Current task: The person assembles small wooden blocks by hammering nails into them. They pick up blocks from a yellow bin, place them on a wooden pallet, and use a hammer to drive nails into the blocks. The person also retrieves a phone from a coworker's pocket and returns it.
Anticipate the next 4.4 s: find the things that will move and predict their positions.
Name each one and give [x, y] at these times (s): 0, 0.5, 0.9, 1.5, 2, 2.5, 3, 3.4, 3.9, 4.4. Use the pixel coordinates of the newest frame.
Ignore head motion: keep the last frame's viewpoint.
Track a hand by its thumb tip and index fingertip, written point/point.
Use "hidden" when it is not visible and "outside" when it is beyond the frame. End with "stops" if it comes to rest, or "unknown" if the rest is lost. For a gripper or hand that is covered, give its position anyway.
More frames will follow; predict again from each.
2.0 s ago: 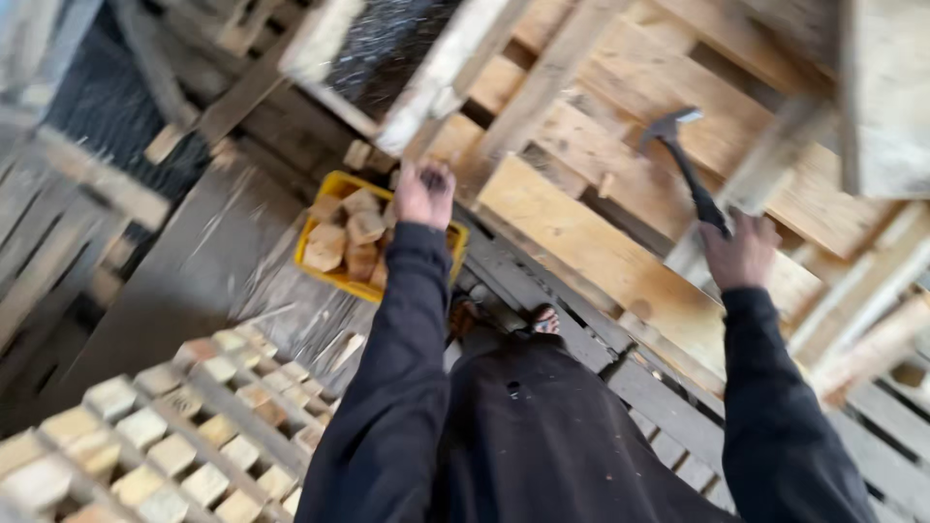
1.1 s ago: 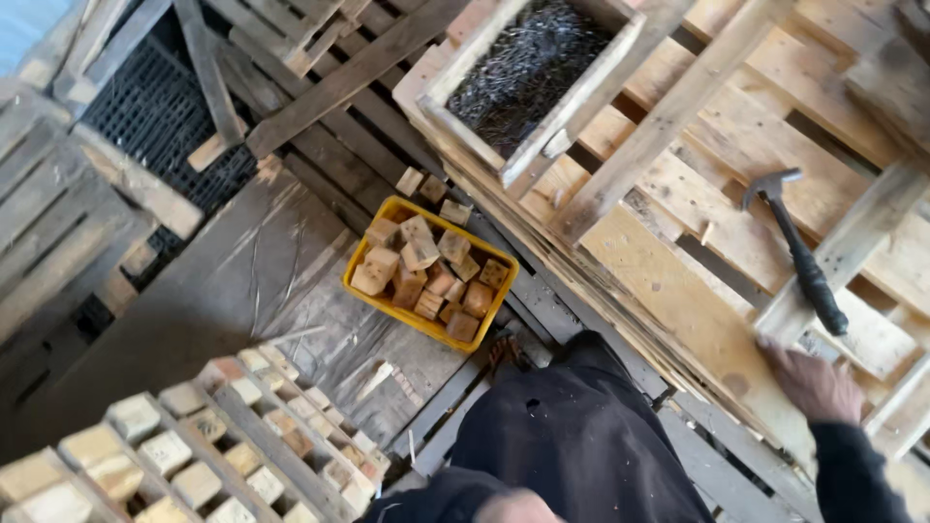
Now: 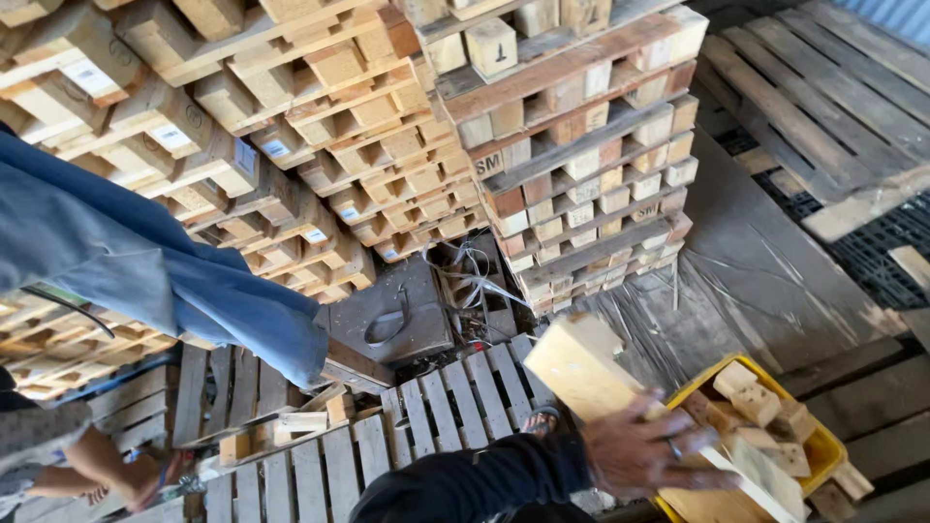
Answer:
wooden plank with three blocks attached: [661, 443] [553, 233] [476, 133] outside outside outside outside outside hidden hidden
left hand: [686, 479]/[733, 480] [505, 271]/[510, 213] [476, 160]/[482, 122] outside outside outside outside outside [503, 88]/[473, 63] [85, 260]/[66, 254]
right hand: [781, 499]/[808, 487] [590, 263]/[617, 229] [567, 167]/[588, 140] outside outside outside outside outside [502, 144]/[495, 144] unknown

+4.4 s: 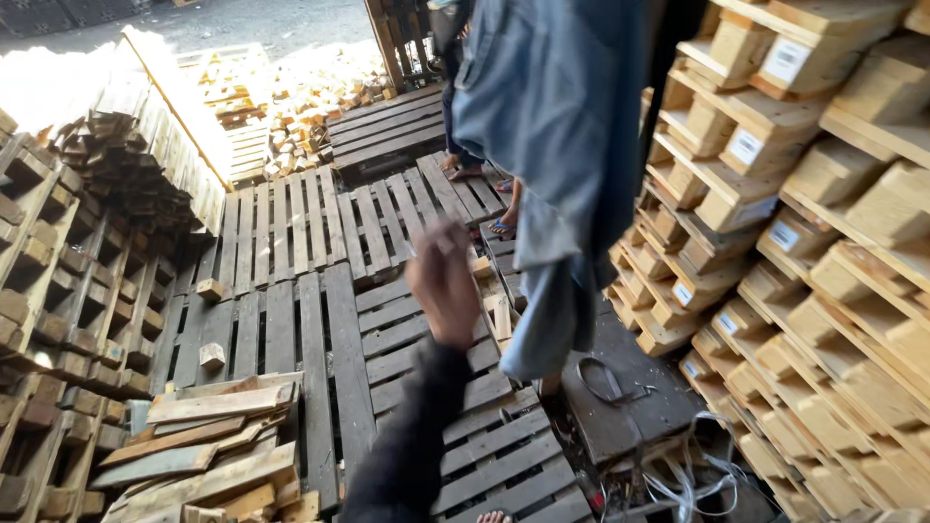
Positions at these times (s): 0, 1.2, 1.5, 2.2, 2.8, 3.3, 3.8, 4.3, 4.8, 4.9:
black smartphone: hidden hidden hidden [374, 98] [490, 468] [497, 476] [486, 467] [489, 475] stops
blue jeans: [559, 153] [599, 158] [588, 157] [494, 322] stops
left hand: [468, 244]/[469, 229] [571, 95]/[578, 85] [567, 94]/[576, 87] [271, 65]/[263, 44] [453, 390]/[474, 400] [463, 395]/[495, 407] [456, 373]/[501, 403] [469, 372]/[512, 409] [471, 377]/[510, 413] [470, 380]/[508, 415]

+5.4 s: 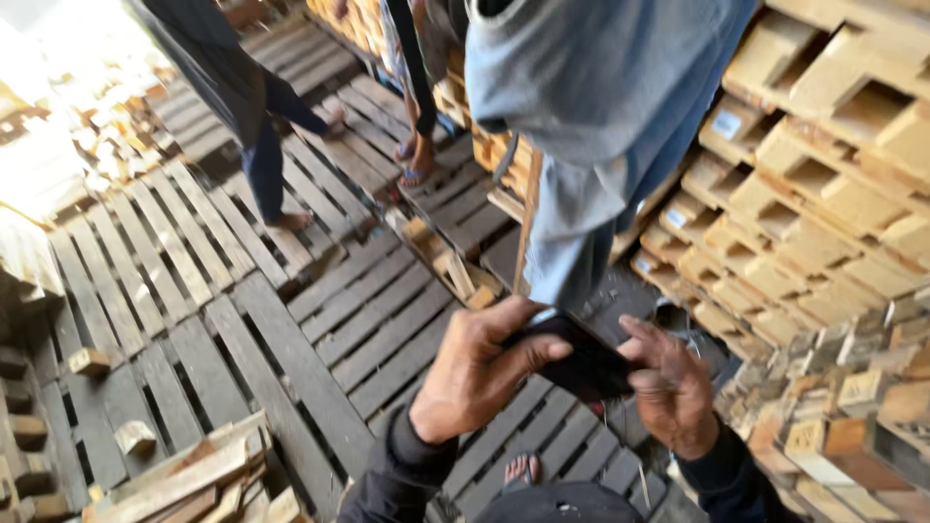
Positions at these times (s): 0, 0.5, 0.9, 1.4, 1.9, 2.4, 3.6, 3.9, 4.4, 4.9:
black smartphone: [577, 357] outside hidden hidden hidden hidden hidden hidden hidden hidden
blue jeans: [603, 123] [596, 113] [614, 126] [594, 146] [581, 138] [571, 136] hidden hidden hidden hidden
left hand: [563, 348]/[552, 329] outside outside [574, 75]/outside [553, 10]/outside [545, 414]/[513, 397] outside outside outside outside
right hand: [645, 367]/[635, 316] outside [620, 23]/[605, 11] [583, 56]/[588, 27] [601, 117]/[588, 109] [636, 415]/[625, 409] [472, 490]/[472, 482] [413, 509]/[417, 503] outside outside

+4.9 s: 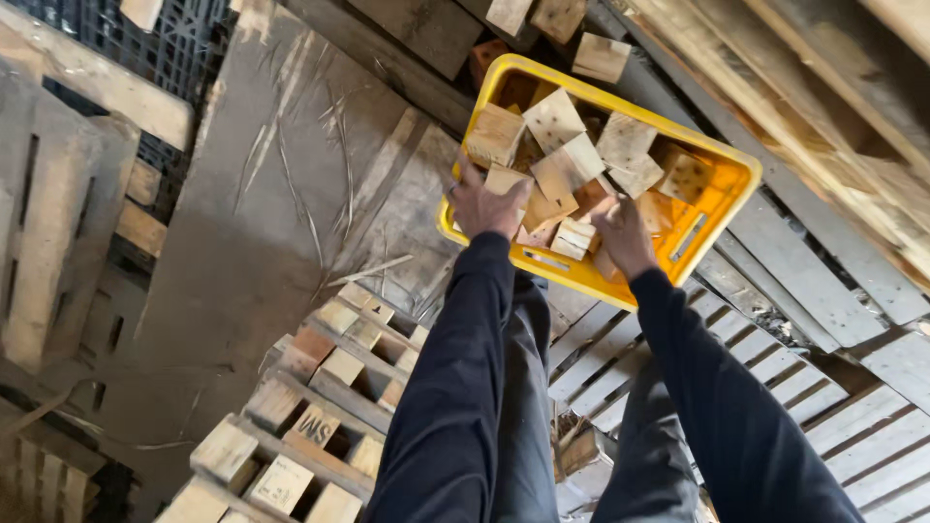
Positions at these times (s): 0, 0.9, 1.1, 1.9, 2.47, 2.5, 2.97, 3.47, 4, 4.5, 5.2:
pale wooden block: [494, 138] [495, 206] [577, 274] hidden hidden hidden hidden hidden hidden hidden hidden
cream wooden block: [567, 167] [529, 280] [599, 351] hidden hidden hidden hidden hidden hidden hidden hidden
rough speckled wooden block: hidden [538, 177] [538, 177] [538, 177] [538, 177] [538, 177] [527, 174] [552, 214] [557, 241] outside hidden
reddish-brown wooden block: hidden [605, 199] [605, 199] [605, 199] [605, 199] [605, 199] [589, 190] [595, 206] [588, 205] outside hidden
wooden block stamped T: hidden [552, 211] [552, 211] [552, 211] [552, 211] [552, 211] [552, 211] [574, 268] [595, 273] hidden hidden
left hand: [529, 184]/[454, 147] [515, 230]/[462, 209] [609, 311]/[547, 262] unknown
right hand: [588, 209]/[615, 183] [523, 289]/[549, 270] [589, 361]/[613, 332] outside [638, 340]/[637, 317] [635, 319]/[637, 295] [582, 184]/[606, 187] [581, 215]/[605, 193] [579, 220]/[598, 190] outside outside

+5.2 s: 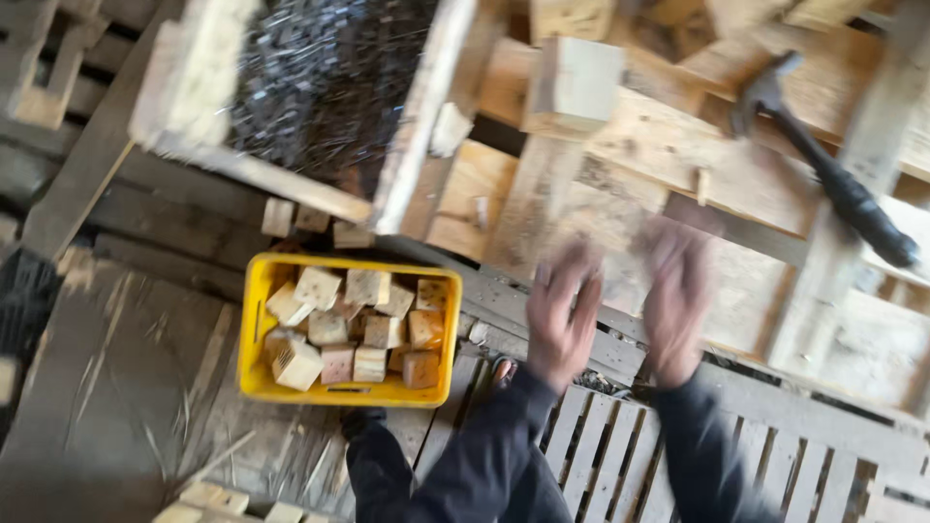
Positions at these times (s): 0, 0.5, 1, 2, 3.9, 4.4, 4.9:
claw hammer with black grip: [822, 163] [822, 163] [822, 163] [822, 163] [822, 163] [817, 190] [811, 214]
wooden block stamped SM: [296, 363] [296, 363] [318, 372] [307, 381] [777, 97] hidden hidden
weathered brown wooden block: [279, 343] [279, 343] [279, 343] [278, 353] outside hidden hidden
left hand: [599, 273]/[597, 247] [380, 436]/[352, 426] [299, 343]/[272, 365] [272, 352]/[286, 350] [697, 108]/outside [639, 111]/[590, 33] unknown
right hand: [672, 237]/[659, 223] [400, 432]/[407, 422] [351, 373]/[362, 353] [307, 409]/[325, 368] [780, 117]/[870, 82] [780, 247]/[824, 204] [792, 246]/[833, 207]

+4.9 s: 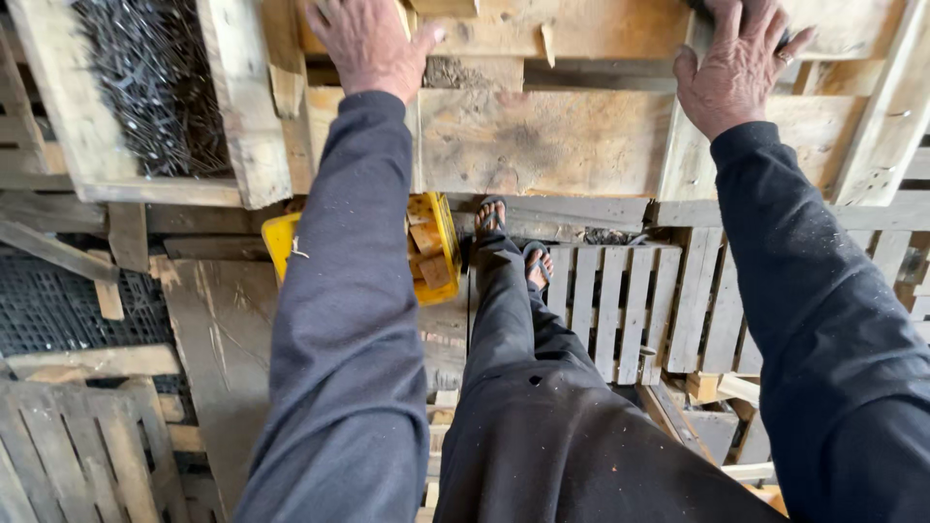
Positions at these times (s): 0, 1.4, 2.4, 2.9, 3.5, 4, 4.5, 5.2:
claw hammer with black grip: [703, 9] [660, 165] [751, 176] [685, 249] [786, 319] [617, 204] [580, 171] [902, 402]
wooden block stamped SM: hidden outside outside [504, 108] [516, 149] [523, 148] [533, 151] [544, 145]
right hand: [693, 53]/outside [653, 186]/[645, 209] [740, 208]/[725, 235] [665, 280]/[661, 292] [659, 274]/[639, 256] [621, 259]/[620, 248] [603, 219]/[619, 225] [716, 326]/[673, 289]

